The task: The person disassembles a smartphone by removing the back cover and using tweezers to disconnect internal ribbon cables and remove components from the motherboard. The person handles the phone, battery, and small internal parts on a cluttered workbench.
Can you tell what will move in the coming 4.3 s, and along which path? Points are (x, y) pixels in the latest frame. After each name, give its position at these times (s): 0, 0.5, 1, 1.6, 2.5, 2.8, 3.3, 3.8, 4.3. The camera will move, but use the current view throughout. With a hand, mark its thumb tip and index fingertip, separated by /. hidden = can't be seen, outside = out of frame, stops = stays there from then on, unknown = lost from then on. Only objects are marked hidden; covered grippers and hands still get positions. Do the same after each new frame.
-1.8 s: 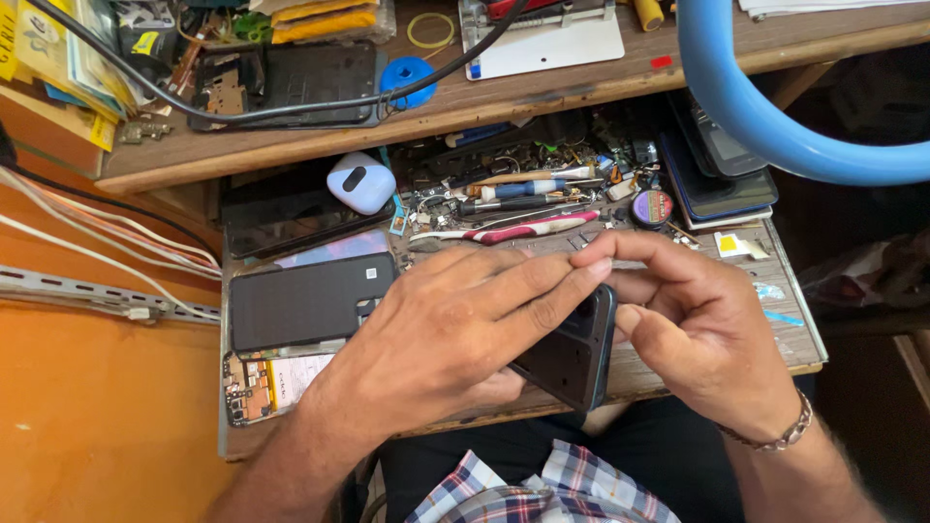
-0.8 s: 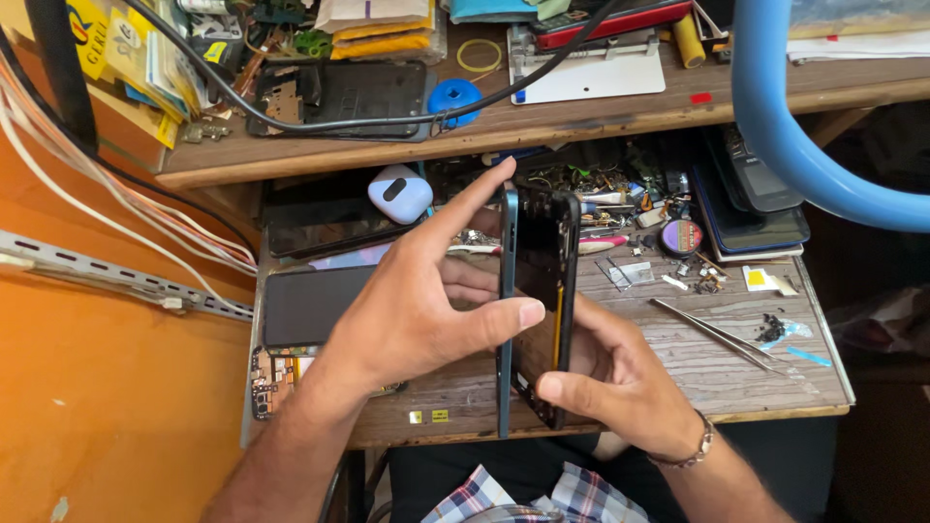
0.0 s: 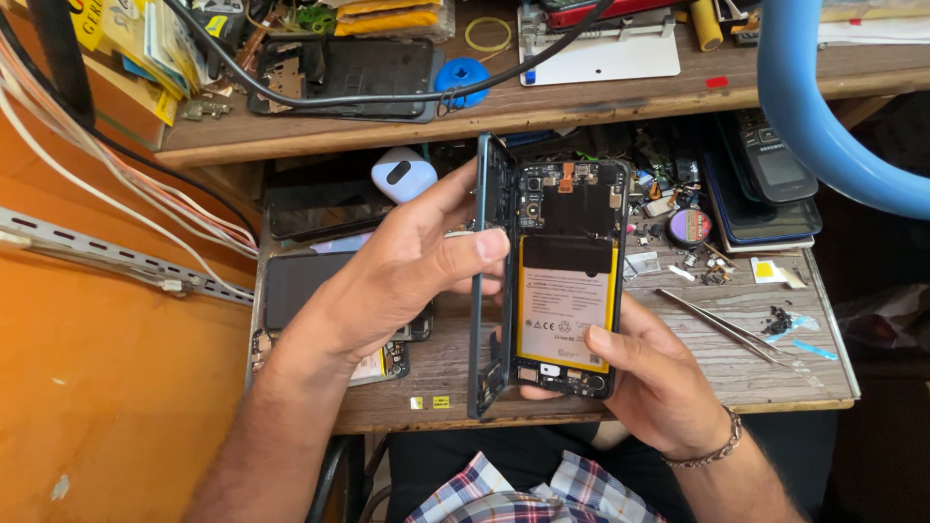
Motorola phone body with yellow-edged battery: (568, 279) (582, 279) (583, 282) (587, 278) (560, 297) (539, 299) (529, 298) (535, 303) (547, 321)
dark phone back cover with teal rim: (490, 279) (465, 268) (328, 302) (345, 291) stops
left hand: (503, 239)/(512, 158) (452, 224)/(487, 192) (332, 269)/(347, 287) (370, 275)/(360, 239) (529, 302)/(559, 280) (506, 296)/(540, 283) (502, 296)/(532, 285) (509, 303)/(534, 297) (530, 325)/(552, 306)
right hand: (597, 325)/(547, 288) (596, 322)/(558, 273) (590, 328)/(552, 274) (625, 303)/(561, 274) (615, 322)/(568, 299) (608, 315)/(586, 300) (616, 317)/(605, 306) (611, 318)/(600, 310) (564, 291)/(557, 268)

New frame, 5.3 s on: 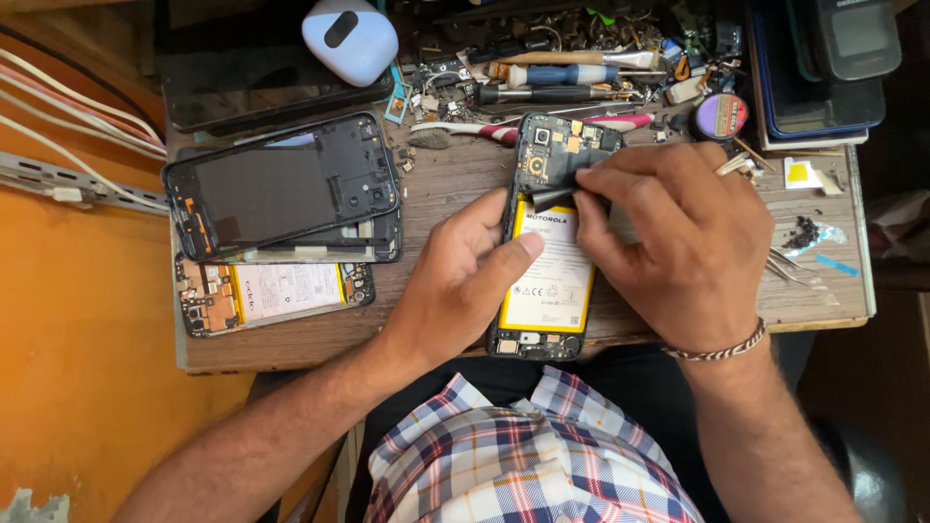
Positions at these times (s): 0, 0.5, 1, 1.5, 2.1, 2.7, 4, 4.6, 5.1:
Motorola phone body with yellow-edged battery: (555, 240) (558, 244) (560, 245) (557, 247) (556, 248) (548, 275) (543, 279) (496, 216) (448, 186)
left hand: (536, 244)/(556, 220) (537, 246)/(559, 225) (541, 250)/(562, 222) (539, 250)/(562, 226) (539, 251)/(562, 227) (537, 246)/(557, 221) (530, 237)/(548, 230) (437, 177)/(479, 155) (369, 182)/(509, 140)
right hand: (580, 192)/(591, 175) (584, 225)/(591, 178) (585, 187)/(601, 180) (589, 177)/(600, 173) (590, 172)/(605, 165) (585, 192)/(599, 172) (580, 261)/(601, 236) (596, 297)/(605, 261) (557, 289)/(558, 248)

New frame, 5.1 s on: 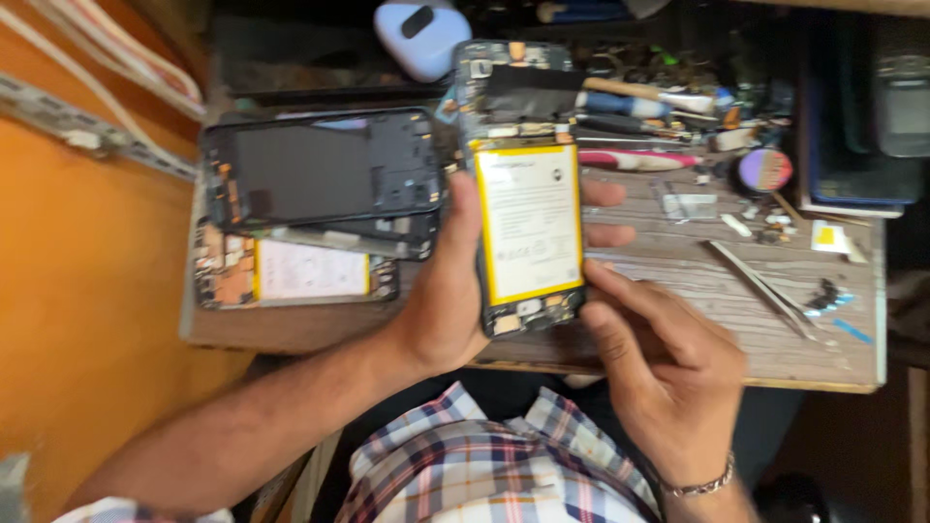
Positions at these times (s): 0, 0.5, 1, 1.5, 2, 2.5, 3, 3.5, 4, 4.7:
Motorola phone body with yellow-edged battery: (523, 192) (528, 187) (526, 189) (534, 191) (543, 207) (549, 218) (553, 222) (558, 223) stops
left hand: (452, 172)/(588, 159) (451, 168)/(586, 154) (458, 168)/(577, 153) (460, 166)/(586, 167) (468, 165)/(587, 206) (482, 158)/(589, 197) (487, 158)/(593, 200) (506, 163)/(609, 206) (509, 169)/(614, 212) (508, 158)/(610, 207)
right hand: (594, 314)/(604, 274) (583, 300)/(593, 275) (579, 305)/(580, 281) (622, 274)/(634, 262) (578, 319)/(590, 304) (566, 384)/(560, 319) (568, 360)/(553, 299) (570, 349)/(559, 311) (565, 358)/(557, 319) (565, 370)/(557, 321)

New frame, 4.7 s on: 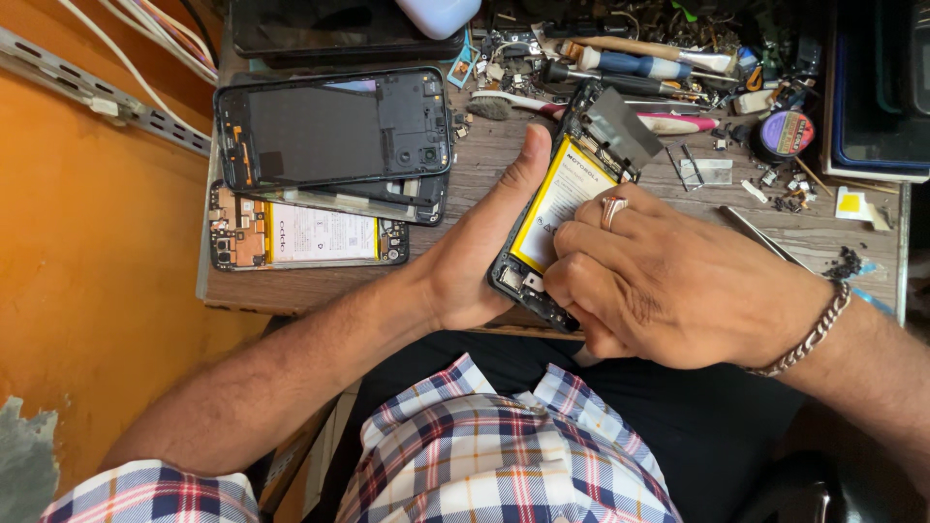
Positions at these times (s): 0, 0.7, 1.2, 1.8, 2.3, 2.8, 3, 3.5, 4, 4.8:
Motorola phone body with yellow-edged battery: (573, 200) (574, 186) (564, 176) (556, 175) (556, 173) (557, 174) (557, 175) (545, 174) (552, 146) (547, 167)
curved metal tweezers: (770, 245) (770, 245) (770, 245) (770, 245) (770, 245) (770, 245) (770, 245) (780, 250) (785, 253) (826, 240)
left hand: (524, 128)/(624, 179) (504, 131)/(618, 173) (493, 130)/(608, 155) (494, 129)/(611, 172) (495, 129)/(596, 155) (496, 129)/(597, 161) (495, 133)/(597, 159) (486, 132)/(595, 169) (481, 121)/(602, 132) (472, 125)/(597, 141)
right hand: (579, 339)/(572, 290) (607, 300)/(623, 266) (598, 284)/(582, 249) (598, 301)/(569, 261) (591, 298)/(578, 251) (589, 267)/(580, 242) (599, 269)/(593, 242) (621, 242)/(622, 221) (775, 261)/(792, 249) (881, 252)/(849, 245)

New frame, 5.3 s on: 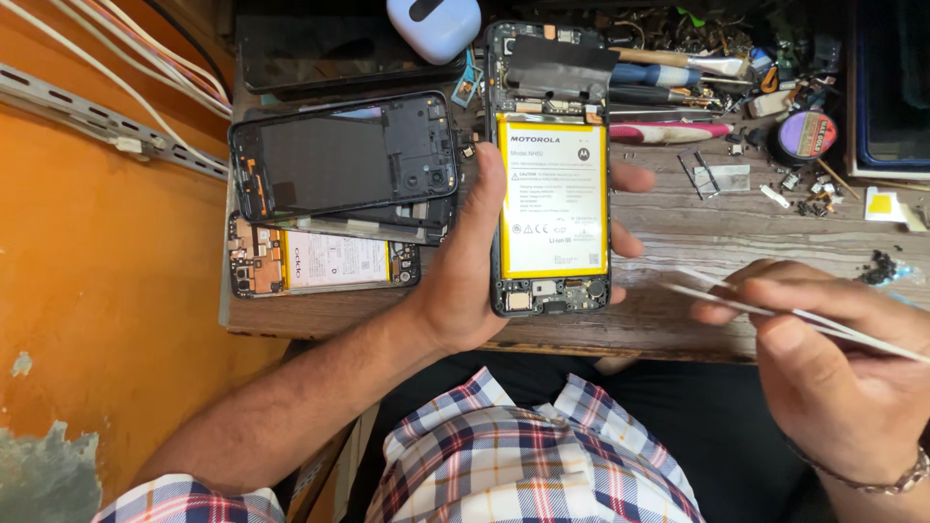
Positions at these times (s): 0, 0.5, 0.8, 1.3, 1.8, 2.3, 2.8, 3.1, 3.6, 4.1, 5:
Motorola phone body with yellow-edged battery: (551, 171) (558, 176) (559, 178) (569, 182) (571, 186) (576, 193) (569, 179) (567, 189) (570, 189) (571, 191) (598, 195)
curved metal tweezers: (806, 317) (747, 354) (757, 360) (773, 360) (758, 340) (753, 332) (765, 340) (763, 332) (760, 315) (793, 362) (646, 413)
left hand: (478, 149)/(605, 152) (488, 153)/(613, 158) (490, 157)/(617, 155) (504, 168)/(624, 163) (507, 165)/(630, 167) (523, 165)/(629, 169) (603, 300)/(619, 160) (585, 287)/(618, 175) (578, 288)/(627, 183) (581, 291)/(629, 183) (583, 304)/(639, 190)
right hand: (781, 340)/(759, 303) (707, 357)/(696, 318) (702, 346)/(711, 312) (698, 354)/(706, 327) (695, 340)/(699, 324) (691, 333)/(693, 320) (685, 335)/(695, 317) (687, 327)/(694, 308) (698, 321)/(694, 320) (719, 333)/(734, 324) (628, 389)/(620, 349)

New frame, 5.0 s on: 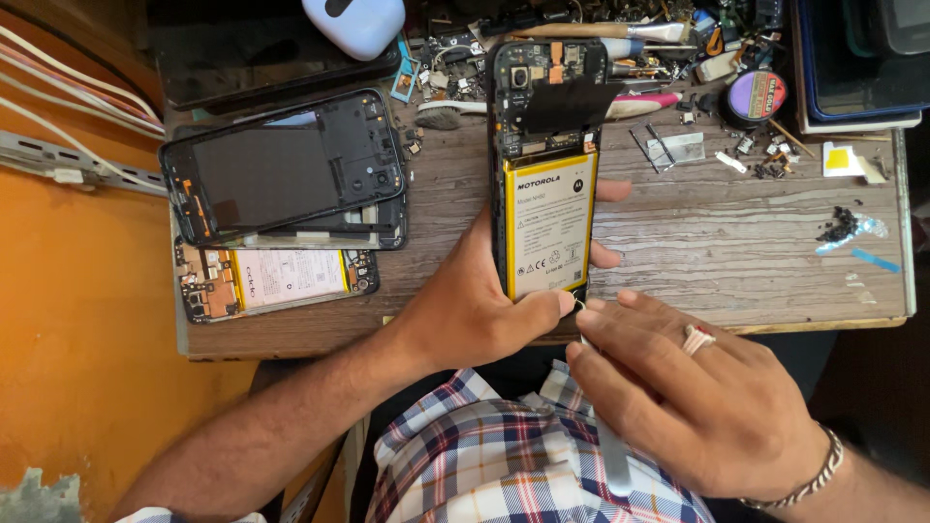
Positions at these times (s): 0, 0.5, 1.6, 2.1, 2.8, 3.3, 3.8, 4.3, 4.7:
Motorola phone body with yellow-edged battery: (548, 183) (540, 183) (528, 182) (521, 181) (517, 187) (494, 174) (501, 170) (498, 172) (494, 174)
curved metal tweezers: (606, 414) (699, 332) (712, 362) (684, 377) (684, 423) (754, 364) (660, 411) (623, 418) (629, 418)
left hand: (546, 298)/(591, 173) (553, 294)/(596, 175) (524, 196)/(587, 164) (487, 170)/(579, 155) (472, 158)/(578, 149) (442, 154)/(554, 133) (431, 136)/(546, 130) (424, 140)/(541, 119) (424, 146)/(542, 127)
right hand: (598, 383)/(582, 345) (645, 313)/(643, 303) (644, 341)/(666, 318) (630, 358)/(647, 330) (634, 375)/(627, 381) (648, 339)/(670, 291) (598, 345)/(623, 340) (555, 344)/(588, 349) (567, 335)/(593, 340)

